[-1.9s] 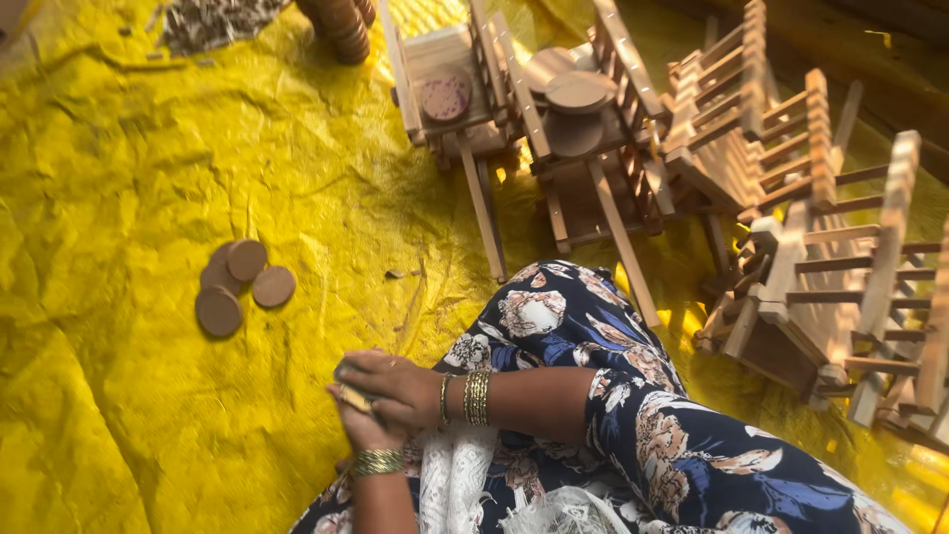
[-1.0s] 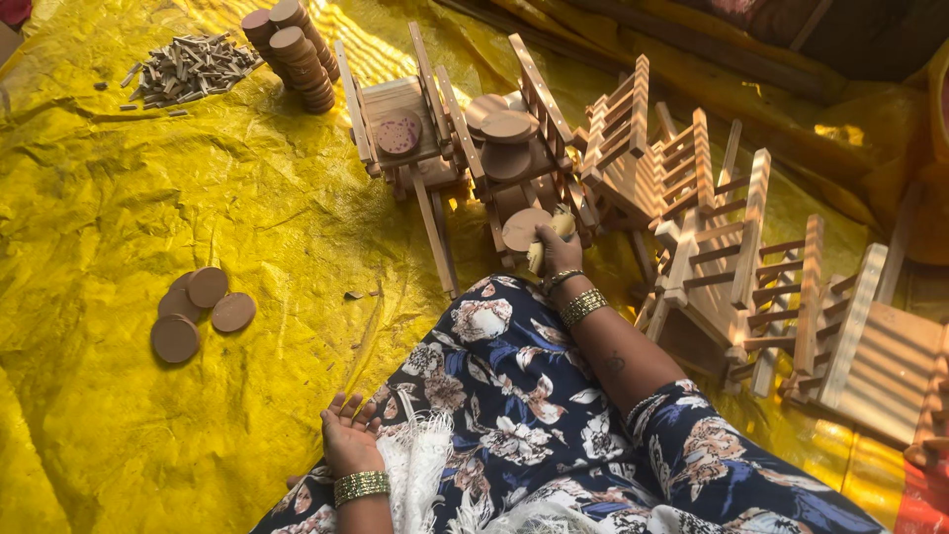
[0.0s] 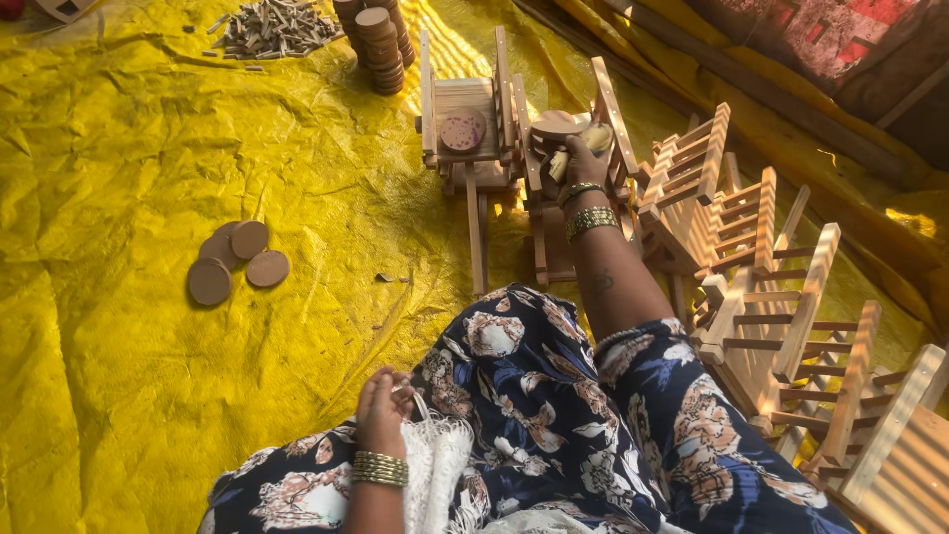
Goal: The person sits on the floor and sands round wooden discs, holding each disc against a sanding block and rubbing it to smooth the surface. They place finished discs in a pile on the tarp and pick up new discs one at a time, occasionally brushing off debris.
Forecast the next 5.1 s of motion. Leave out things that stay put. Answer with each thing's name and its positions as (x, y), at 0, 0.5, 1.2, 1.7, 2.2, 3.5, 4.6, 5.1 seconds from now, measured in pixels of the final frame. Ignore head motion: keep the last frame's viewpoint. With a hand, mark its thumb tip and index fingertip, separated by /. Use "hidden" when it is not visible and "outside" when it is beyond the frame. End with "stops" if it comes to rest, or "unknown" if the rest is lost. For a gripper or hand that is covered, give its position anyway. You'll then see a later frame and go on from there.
folded grey sandpaper: (587, 145) (425, 283) (295, 271) (337, 312) (394, 322) (359, 320) stops
round wooden disc: (267, 268) (267, 268) (263, 269) (292, 320) (339, 344) (369, 353) (354, 338) (367, 339)
left hand: (386, 379)/(392, 371) (344, 344)/(348, 337) (319, 345)/(326, 337) (326, 343)/(329, 345) (332, 333)/(342, 325) (358, 338)/(384, 331) (384, 349)/(375, 331) (401, 345)/(396, 330)
right hand: (569, 146)/(588, 142) (415, 294)/(421, 254) (301, 293)/(284, 254) (335, 333)/(326, 300) (418, 354)/(391, 309) (394, 343)/(353, 318) (389, 349)/(364, 304) (377, 309)/(367, 307)

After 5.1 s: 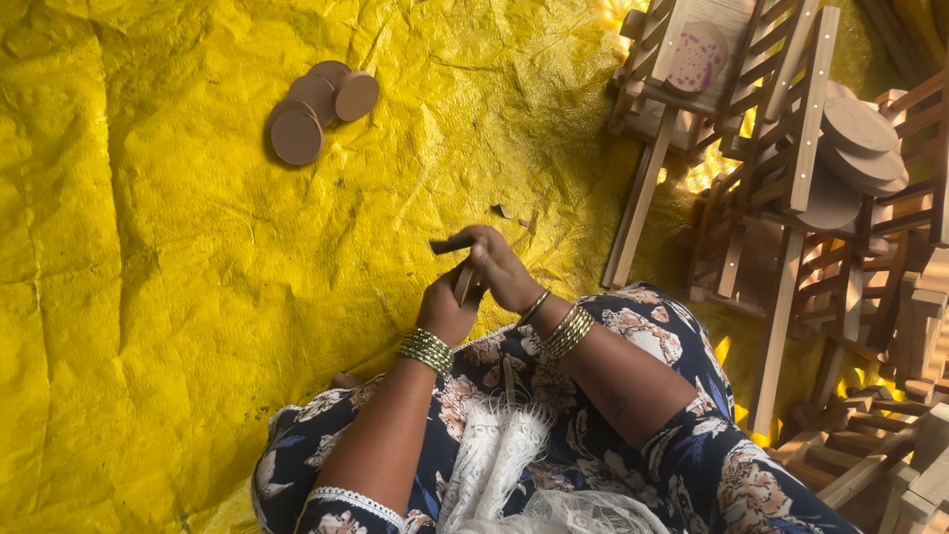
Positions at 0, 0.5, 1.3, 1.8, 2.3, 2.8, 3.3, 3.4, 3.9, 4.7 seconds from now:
folded grey sandpaper: (452, 245) (438, 264) (453, 256) (438, 236) (420, 256) (416, 264) (445, 256) (449, 255) (441, 244) (426, 257)
round wooden disc: (464, 282) (450, 277) (429, 271) (446, 276) (418, 269) (410, 258) (426, 271) (432, 272) (436, 265) hidden
left hand: (481, 286)/(478, 264) (458, 276)/(454, 275) (393, 254)/(427, 234) (425, 253)/(453, 243) (377, 253)/(412, 235) (377, 251)/(416, 236) (396, 249)/(425, 236) (410, 249)/(426, 240) (458, 257)/(444, 237) (398, 250)/(431, 242)
right hand: (477, 243)/(459, 230) (451, 271)/(440, 248) (458, 277)/(459, 233) (455, 285)/(430, 249) (452, 304)/(416, 280) (455, 298)/(424, 271) (452, 311)/(445, 239) (459, 297)/(447, 233) (456, 280)/(449, 240) (453, 304)/(420, 259)

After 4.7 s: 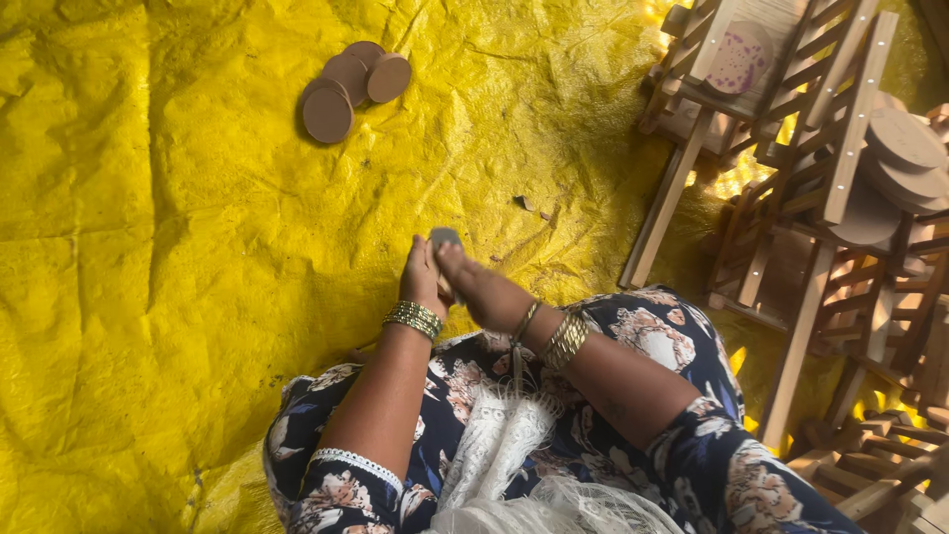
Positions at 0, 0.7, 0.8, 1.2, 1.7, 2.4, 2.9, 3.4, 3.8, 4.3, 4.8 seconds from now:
folded grey sandpaper: (445, 243) (444, 236) (440, 245) (481, 252) (468, 265) (483, 239) (509, 235) (474, 225) (500, 247) (484, 244) (465, 244)
round wooden disc: hidden hidden (428, 276) (479, 271) (481, 270) (485, 268) (501, 255) (470, 268) (482, 267) (488, 266) (466, 278)
left hand: (417, 236)/(451, 229) (412, 235)/(446, 239) (407, 234)/(443, 240) (473, 258)/(486, 276) (464, 249)/(472, 268) (488, 292)/(495, 282) (498, 270)/(495, 248) (476, 267)/(474, 273) (493, 294)/(485, 283) (486, 278)/(488, 254) (472, 280)/(469, 275)
right hand: (468, 292)/(439, 245) (473, 293)/(448, 241) (464, 297)/(433, 246) (474, 295)/(456, 251) (474, 281)/(457, 253) (487, 256)/(477, 237) (494, 269)/(482, 250) (479, 270)/(463, 244) (497, 255)/(491, 242) (478, 265)/(468, 249) (479, 269)/(461, 247)

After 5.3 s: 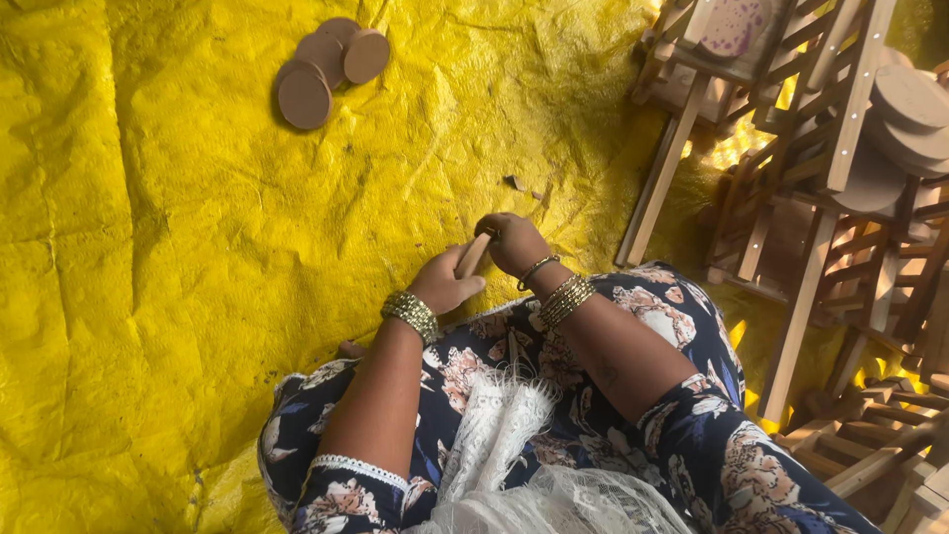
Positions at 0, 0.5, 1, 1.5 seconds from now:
folded grey sandpaper: (488, 230) (477, 226) (438, 220) (483, 193)
round wooden disc: (473, 255) (472, 244) (429, 241) (450, 234)
left hand: (482, 280)/(481, 248) (475, 259)/(482, 224) (386, 227)/(434, 202) (446, 222)/(441, 211)
right hand: (480, 242)/(470, 230) (483, 253)/(470, 224) (442, 283)/(428, 236) (468, 225)/(473, 183)

